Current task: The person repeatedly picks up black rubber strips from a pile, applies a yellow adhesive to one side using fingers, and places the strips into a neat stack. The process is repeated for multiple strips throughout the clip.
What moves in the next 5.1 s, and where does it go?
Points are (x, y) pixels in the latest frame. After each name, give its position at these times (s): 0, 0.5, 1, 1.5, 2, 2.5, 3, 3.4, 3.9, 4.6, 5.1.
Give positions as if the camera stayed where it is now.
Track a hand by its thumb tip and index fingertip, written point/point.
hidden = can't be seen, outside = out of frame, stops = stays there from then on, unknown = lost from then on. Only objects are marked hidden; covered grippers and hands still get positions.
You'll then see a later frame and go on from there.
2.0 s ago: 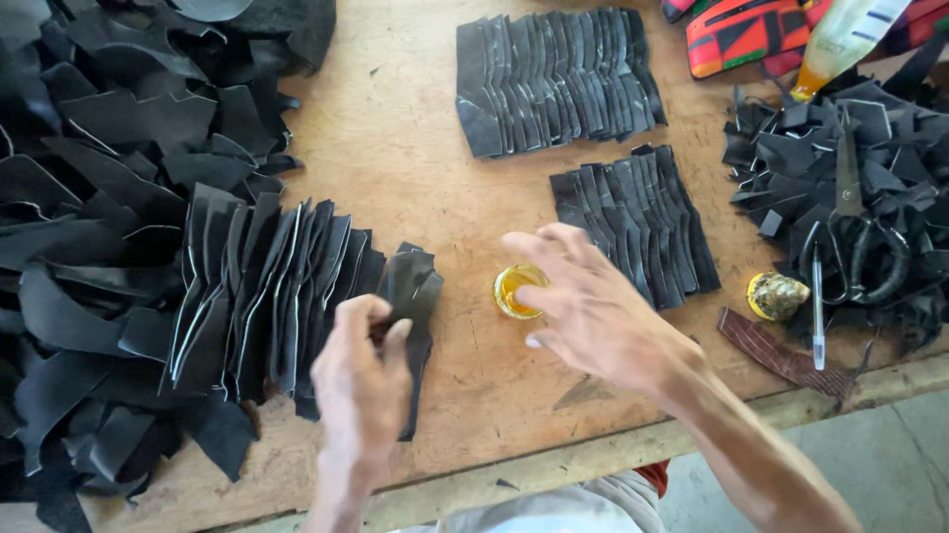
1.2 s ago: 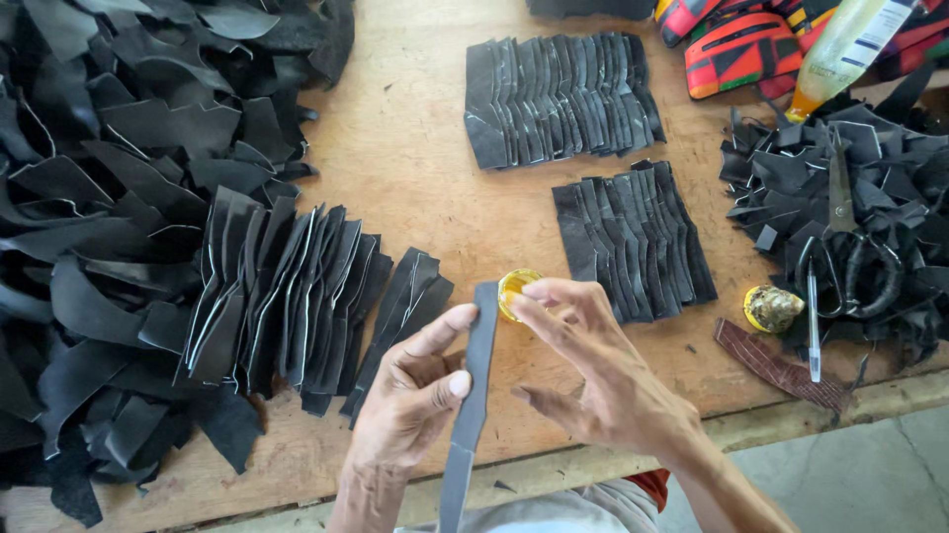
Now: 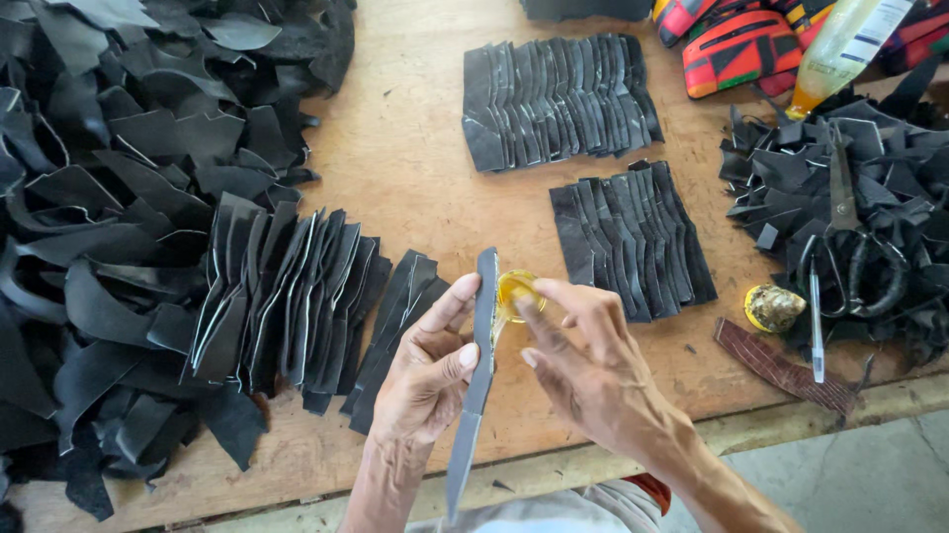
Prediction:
black rubber strip: (477, 385) (484, 393) (474, 361) (486, 360) (483, 350) (488, 353) (482, 338) (459, 317) (443, 311) (464, 301) (452, 282)
left hand: (477, 355)/(476, 278) (480, 368)/(488, 295) (471, 338)/(466, 272) (478, 343)/(473, 277) (472, 338)/(474, 291) (480, 354)/(483, 291) (478, 349)/(474, 273) (461, 339)/(448, 297) (446, 345)/(440, 304) (467, 355)/(456, 286) (464, 342)/(440, 263)
right hand: (527, 366)/(504, 326) (516, 329)/(510, 259) (498, 401)/(484, 326) (522, 364)/(506, 332) (517, 379)/(507, 335) (519, 366)/(522, 293) (532, 377)/(497, 351) (546, 361)/(536, 302) (523, 340)/(512, 296) (518, 397)/(501, 341) (501, 422)/(473, 374)

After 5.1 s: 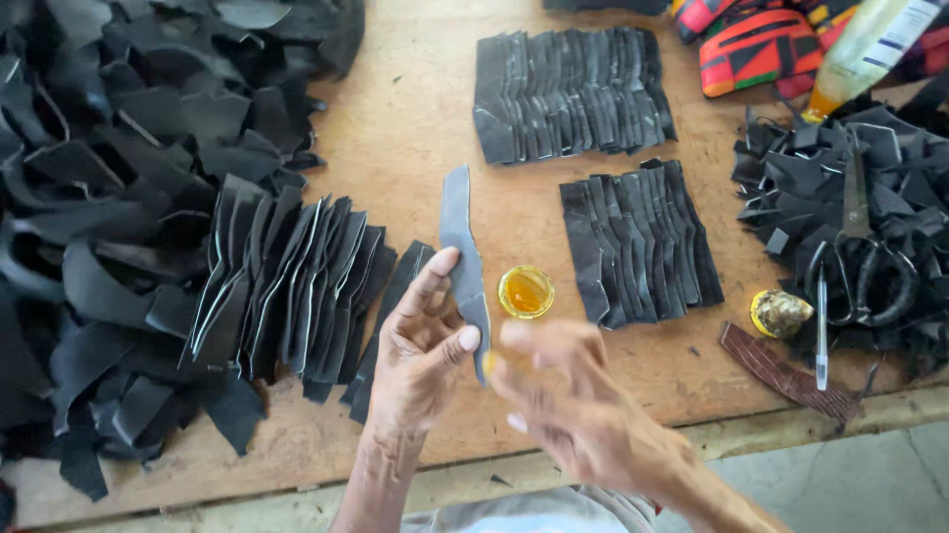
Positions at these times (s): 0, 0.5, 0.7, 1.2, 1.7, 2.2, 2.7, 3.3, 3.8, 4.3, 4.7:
black rubber strip: (467, 277) (466, 279) (466, 285) (461, 287) (460, 279) (457, 281) (505, 355) (559, 246) (575, 264) (569, 250) (569, 250)
small glass jar of yellow glue: (525, 292) (525, 292) (525, 292) (525, 292) (525, 292) (525, 292) (525, 292) (525, 292) (525, 292) (525, 292) (500, 348)
left hand: (478, 339)/(455, 257) (474, 335)/(452, 255) (471, 345)/(454, 271) (464, 338)/(456, 284) (467, 338)/(456, 272) (466, 339)/(451, 267) (466, 411)/(497, 332) (533, 227)/(531, 224) (558, 232)/(539, 231) (476, 235)/(474, 230) (426, 338)/(407, 311)
right hand: (513, 421)/(489, 373) (518, 403)/(488, 375) (552, 331)/(534, 281) (571, 328)/(540, 306) (507, 392)/(474, 330) (513, 422)/(474, 396) (557, 291)/(619, 198) (601, 335)/(649, 279) (588, 333)/(638, 289) (524, 352)/(587, 257) (482, 385)/(531, 285)

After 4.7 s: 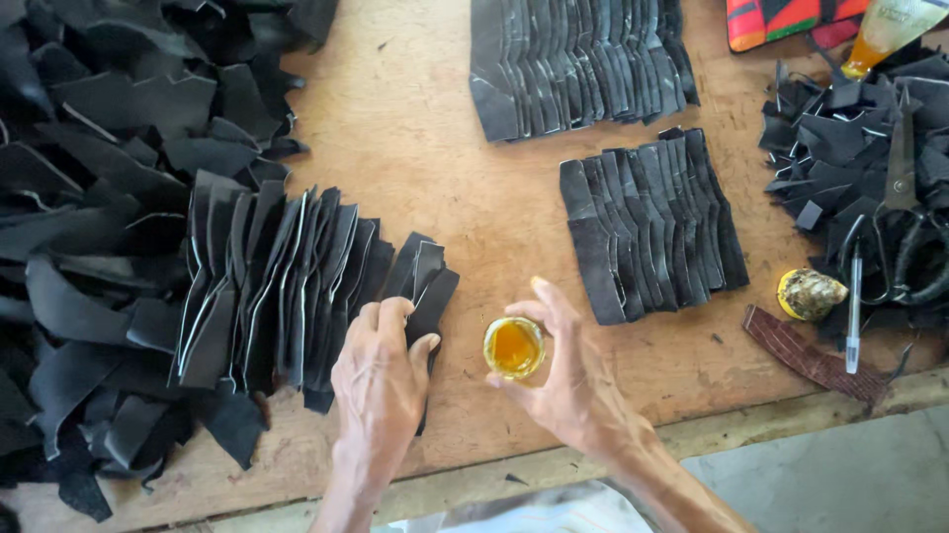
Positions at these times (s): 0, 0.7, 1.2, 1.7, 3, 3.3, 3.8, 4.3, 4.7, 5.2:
black rubber strip: (429, 308) (424, 327) (440, 362) (456, 373) (464, 358) (445, 319) (427, 304) (385, 312) (399, 304) (421, 309)
small glass jar of yellow glue: (513, 348) (484, 338) stops
left hand: (432, 337)/(409, 310) (416, 341)/(408, 331) (439, 354)/(425, 292) (447, 358)/(453, 281) (459, 351)/(459, 252) (440, 307)/(425, 222) (416, 294)/(407, 249) (389, 325)/(379, 283) (400, 332)/(388, 287) (418, 356)/(415, 273)
right hand: (494, 383)/(545, 278) (521, 393)/(508, 348) (578, 398)/(625, 313) (493, 351)/(471, 258) (503, 280)/(478, 215) (512, 345)/(459, 314) (532, 386)/(506, 325) (502, 398)/(476, 319) (501, 375)/(482, 327) (482, 398)/(456, 295)

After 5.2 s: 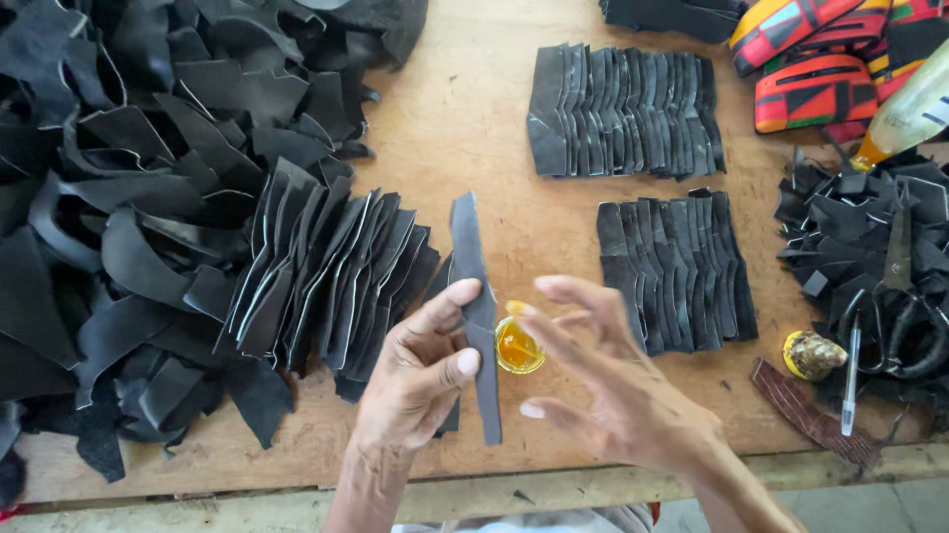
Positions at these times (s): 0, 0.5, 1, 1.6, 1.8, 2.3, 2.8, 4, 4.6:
black rubber strip: (479, 318) (482, 289) (506, 317) (580, 263) (599, 275) (605, 294) (612, 269) stops
black rubber strip: hidden hidden hidden hidden hidden hidden hidden (437, 373) (466, 412)
left hand: (473, 361)/(475, 286) (489, 359)/(475, 257) (504, 381)/(504, 281) (548, 261)/(559, 249) (588, 245)/(585, 247) (595, 261)/(572, 260) (543, 239)/(533, 229) (432, 349)/(420, 296) (466, 381)/(473, 308)
right hand: (526, 409)/(522, 308) (522, 400)/(501, 342) (537, 300)/(546, 254) (602, 344)/(646, 282) (609, 364)/(650, 320) (605, 372)/(653, 345) (637, 352)/(699, 287) (561, 405)/(540, 355) (513, 396)/(504, 304)

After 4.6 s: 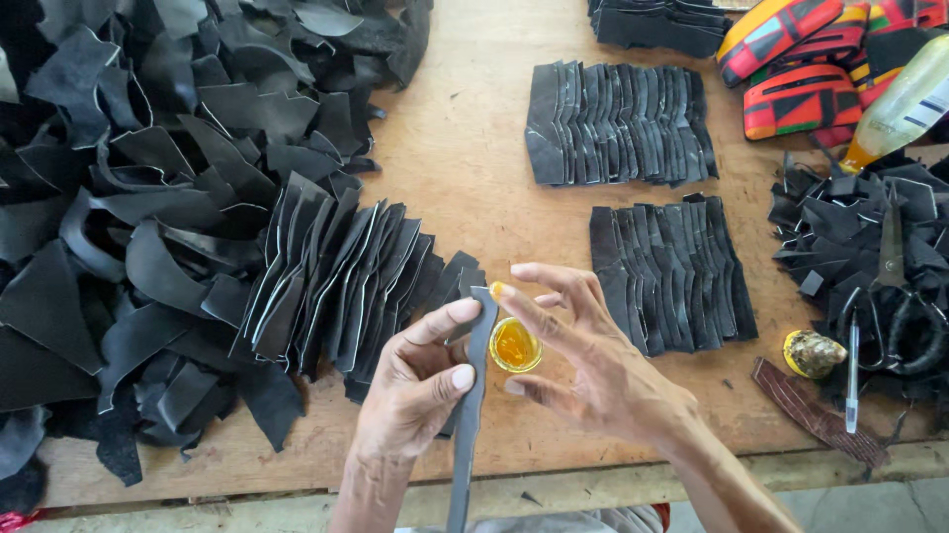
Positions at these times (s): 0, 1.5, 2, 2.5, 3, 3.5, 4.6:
black rubber strip: (469, 407) (486, 372) (500, 380) (495, 338) (490, 327) (485, 301) (466, 274)
left hand: (468, 377)/(473, 307) (488, 354)/(470, 260) (501, 365)/(487, 268) (484, 348)/(479, 282) (490, 342)/(480, 266) (493, 351)/(461, 245) (488, 324)/(436, 227)
right hand: (514, 392)/(502, 300) (536, 390)/(526, 352) (532, 361)/(505, 335) (532, 371)/(538, 298) (544, 381)/(524, 350) (536, 398)/(514, 352) (550, 403)/(595, 318)

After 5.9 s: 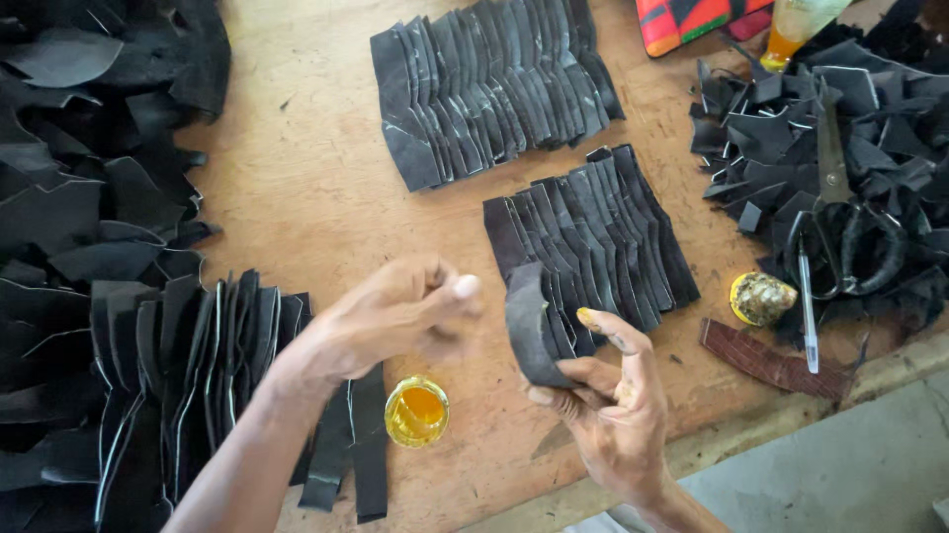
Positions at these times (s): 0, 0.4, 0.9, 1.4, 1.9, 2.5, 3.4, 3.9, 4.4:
black rubber strip: (529, 326) (511, 332) (517, 296) (499, 281) stops
black rubber strip: (329, 452) (329, 452) (329, 452) (329, 452) (329, 452) (329, 452) (320, 391) (351, 439) (373, 484)
left hand: (463, 282)/(457, 303) (479, 287)/(461, 264) (501, 274)/(485, 257) (417, 277)/(419, 247) (372, 382)/(343, 347) (380, 372)/(350, 340) (327, 395)/(306, 349) (327, 441)/(312, 371) (342, 492)/(340, 389)
right hand: (541, 392)/(589, 320) (543, 401)/(586, 328) (524, 382)/(567, 333) (504, 420)/(551, 324) (449, 465)/(416, 412) (477, 465)/(440, 416) (415, 488)/(388, 368) (435, 482)/(403, 368) (410, 491)/(353, 385)

